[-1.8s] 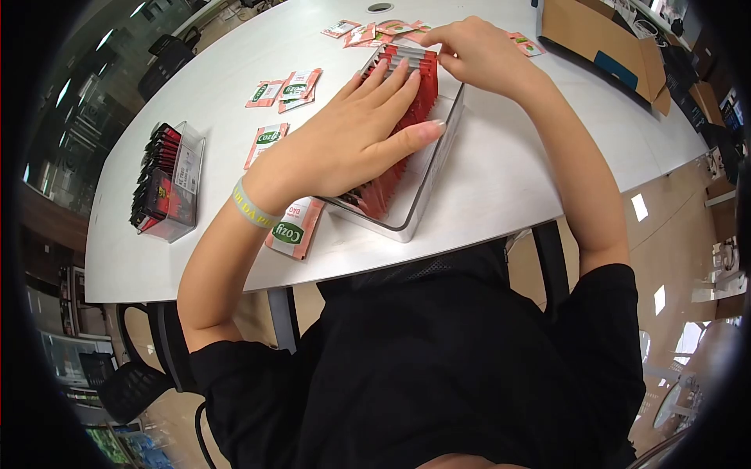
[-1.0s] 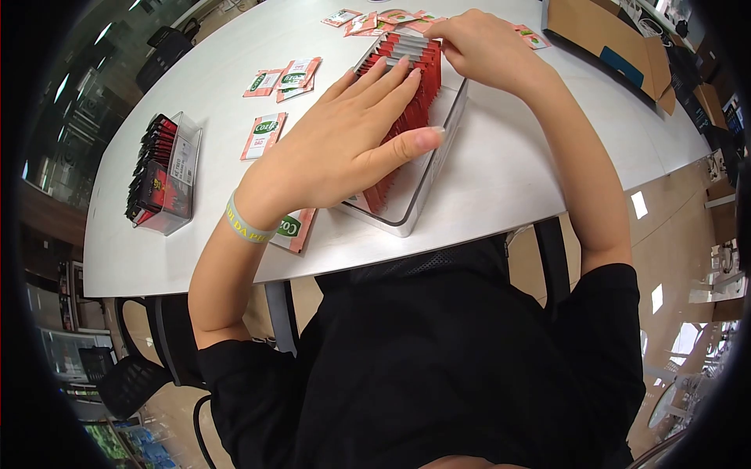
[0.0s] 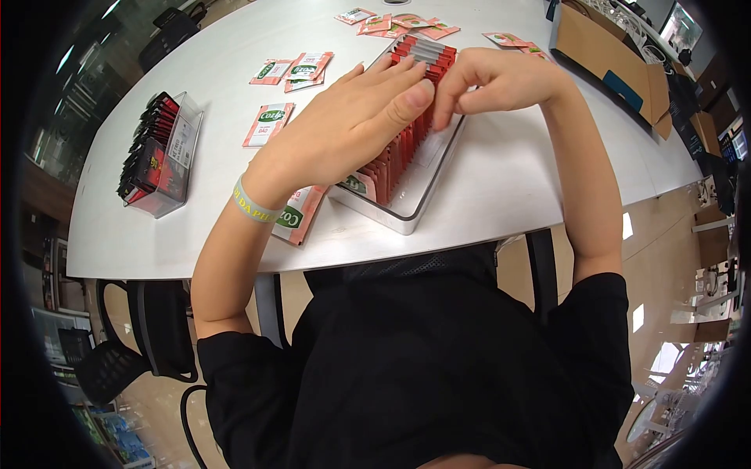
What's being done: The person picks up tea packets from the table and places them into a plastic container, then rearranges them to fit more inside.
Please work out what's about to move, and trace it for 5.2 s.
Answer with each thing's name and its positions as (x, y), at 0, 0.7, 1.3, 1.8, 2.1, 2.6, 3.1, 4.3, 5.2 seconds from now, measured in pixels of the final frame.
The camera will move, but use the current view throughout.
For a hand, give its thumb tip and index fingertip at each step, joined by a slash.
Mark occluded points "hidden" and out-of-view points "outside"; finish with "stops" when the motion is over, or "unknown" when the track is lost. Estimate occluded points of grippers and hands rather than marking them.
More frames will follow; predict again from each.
pink Cozy tea packet: (505, 40) (505, 40) (505, 40) (505, 40) (503, 40) (502, 41) (480, 47) (465, 8) (380, 140)
left hand: (424, 95)/(420, 70) (416, 90)/(423, 67) (380, 68)/(396, 73) (386, 104)/(379, 62) (374, 104)/(366, 60) (384, 93)/(383, 57) (380, 77)/(384, 58) (384, 103)/(395, 65) (369, 152)/(400, 80)
right hand: (465, 113)/(441, 129) (445, 138)/(419, 157) (422, 173)/(390, 185) (427, 157)/(402, 163) (463, 18)/(439, 23) (508, 49)/(520, 37) (480, 53)/(491, 45) (471, 22)/outside (409, 151)/(417, 134)

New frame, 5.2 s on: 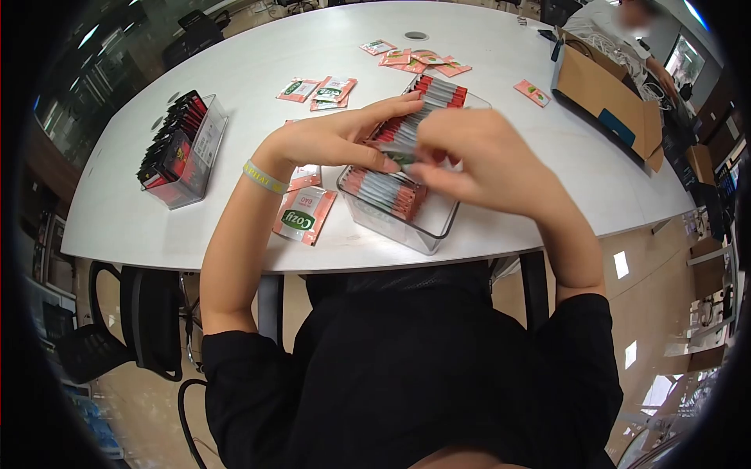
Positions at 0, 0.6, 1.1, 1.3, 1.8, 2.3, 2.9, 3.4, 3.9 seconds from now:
left hand: (392, 168)/(421, 111) (402, 160)/(424, 113) (408, 143)/(417, 106) (400, 137)/(414, 115) (398, 107)/(419, 103) (398, 109)/(422, 102) (411, 143)/(421, 104) (407, 153)/(429, 110) (421, 149)/(423, 97)
right hand: (427, 170)/(435, 155) (415, 185)/(414, 172) (404, 183)/(401, 164) (411, 185)/(407, 161) (428, 189)/(435, 178) (418, 184)/(421, 174) (432, 195)/(425, 173) (437, 131)/(434, 113) (433, 98)/(434, 80)

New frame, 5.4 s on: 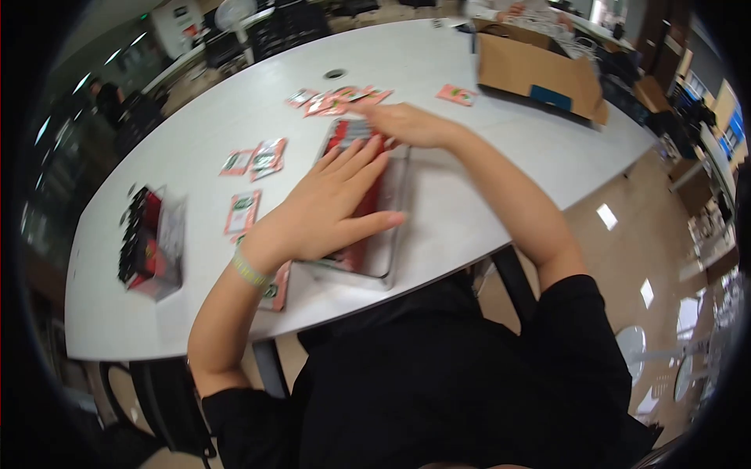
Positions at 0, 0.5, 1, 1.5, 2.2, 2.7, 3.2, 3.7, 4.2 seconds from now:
clear plastic container of red tea packets: (358, 205) (358, 205) (358, 205) (358, 205) (358, 205) (358, 205) (367, 202) (355, 180) (358, 175)
pink Cozy tea packet: (456, 95) (456, 95) (456, 95) (456, 95) (441, 99) (430, 102) (421, 106) (408, 101) (325, 166)
right hand: (361, 110)/(350, 121) (367, 110)/(361, 122) (359, 126)/(370, 138) (365, 124)/(370, 138) (414, 98)/(424, 87) (424, 108)/(429, 103) (427, 115)/(424, 112) (418, 97)/(406, 87) (356, 149)/(322, 135)

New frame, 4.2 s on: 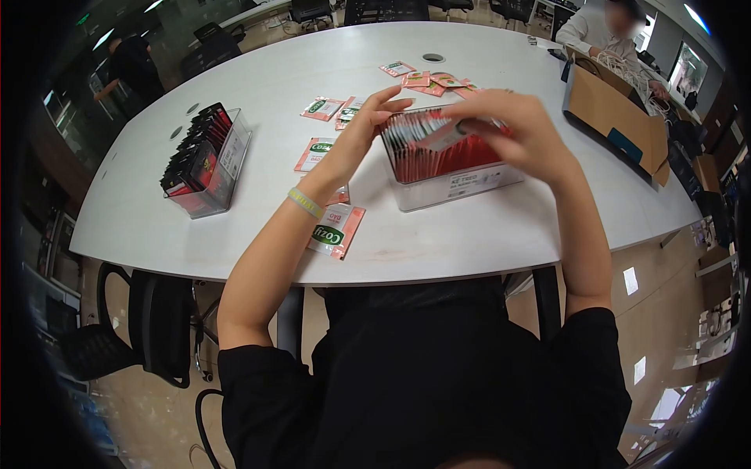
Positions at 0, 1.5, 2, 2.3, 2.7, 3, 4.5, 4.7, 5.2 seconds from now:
pink Cozy tea packet: (446, 134) (437, 168) (437, 168) hidden hidden hidden hidden hidden hidden
pink Cozy tea packet: (317, 154) (331, 104) (434, 116) (442, 153) (438, 169) (439, 168) (441, 170) (441, 170) hidden
pink Cozy tea packet: (322, 108) (322, 108) (322, 108) (322, 108) (322, 108) (322, 108) (429, 106) (447, 136) (439, 159)
left hand: (386, 111)/(402, 90) (341, 109)/(318, 75) (433, 140)/(410, 66) (360, 82)/(352, 56) (352, 115)/(336, 94) (359, 132)/(343, 114) (414, 120)/(417, 108) (431, 139)/(432, 127) (364, 87)/(351, 90)
right hand: (473, 129)/(451, 105) (473, 102)/(465, 87) (450, 132)/(436, 92) (455, 158)/(442, 128) (442, 181)/(425, 125) (442, 184)/(422, 120) (437, 124)/(438, 81) (455, 130)/(444, 98) (444, 177)/(430, 134)

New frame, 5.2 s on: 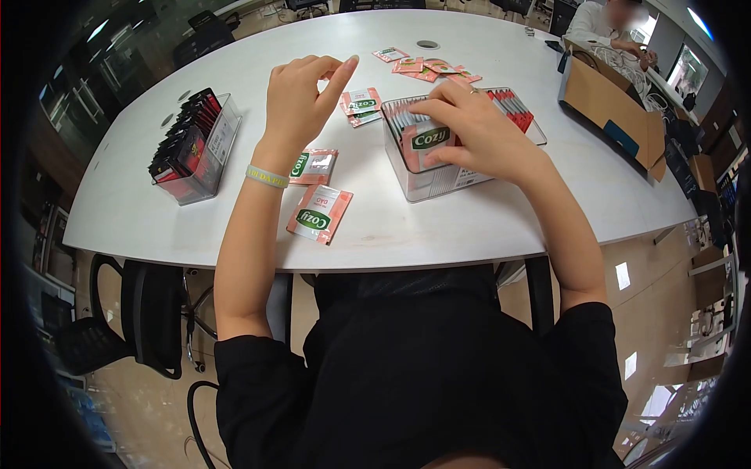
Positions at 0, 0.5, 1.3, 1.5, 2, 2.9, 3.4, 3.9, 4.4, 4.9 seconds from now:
pink Cozy tea packet: (429, 143) (428, 153) (437, 157) (444, 157) (444, 157) (444, 157) hidden hidden hidden hidden
pink Cozy tea packet: (312, 166) (312, 166) (330, 114) (359, 99) (409, 100) (476, 76) (436, 140) (431, 154) stops
pink Cozy tea packet: (360, 101) (360, 101) (360, 101) (360, 101) (360, 101) (360, 101) (360, 101) (366, 101) (371, 104) (412, 64)
left hand: (353, 68)/(340, 72) (335, 137)/(308, 114) (337, 120)/(330, 111) (358, 115)/(357, 102) (396, 125)/(402, 93) (380, 81)/(389, 70) (361, 94)/(353, 84) (373, 123)/(360, 103) (362, 115)/(360, 112) (378, 81)/(385, 58)
right hand: (434, 161)/(420, 117) (430, 168)/(409, 108) (421, 160)/(412, 103) (409, 152)/(403, 93) (416, 129)/(410, 111) (468, 91)/(460, 44) (443, 151)/(418, 116) (438, 164)/(410, 105) (435, 151)/(425, 93) (415, 138)/(413, 83)

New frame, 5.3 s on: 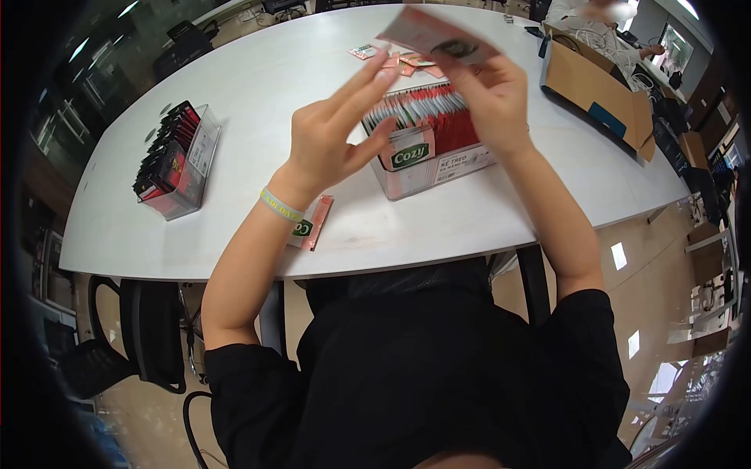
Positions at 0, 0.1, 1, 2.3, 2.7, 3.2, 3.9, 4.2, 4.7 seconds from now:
pink Cozy tea packet: (437, 38) (438, 39) (413, 144) (409, 146) (409, 146) hidden hidden hidden hidden
pink Cozy tea packet: (346, 115) (346, 115) (342, 111) (339, 108) (335, 109) (341, 54) (454, 44) (439, 108) (410, 148)
left hand: (380, 119)/(391, 71) (370, 99)/(364, 53) (351, 123)/(337, 99) (341, 118)/(338, 111) (333, 114)/(329, 113) (301, 65)/(305, 61) (404, 140)/(398, 109) (398, 143)/(396, 120) (392, 133)/(395, 107)
right hand: (439, 62)/(432, 41) (456, 61)/(446, 42) (427, 144)/(430, 130) (416, 132)/(421, 120) (416, 125)/(420, 113) (390, 141)/(391, 68) (469, 63)/(463, 38) (457, 115)/(445, 101) (421, 155)/(401, 106)

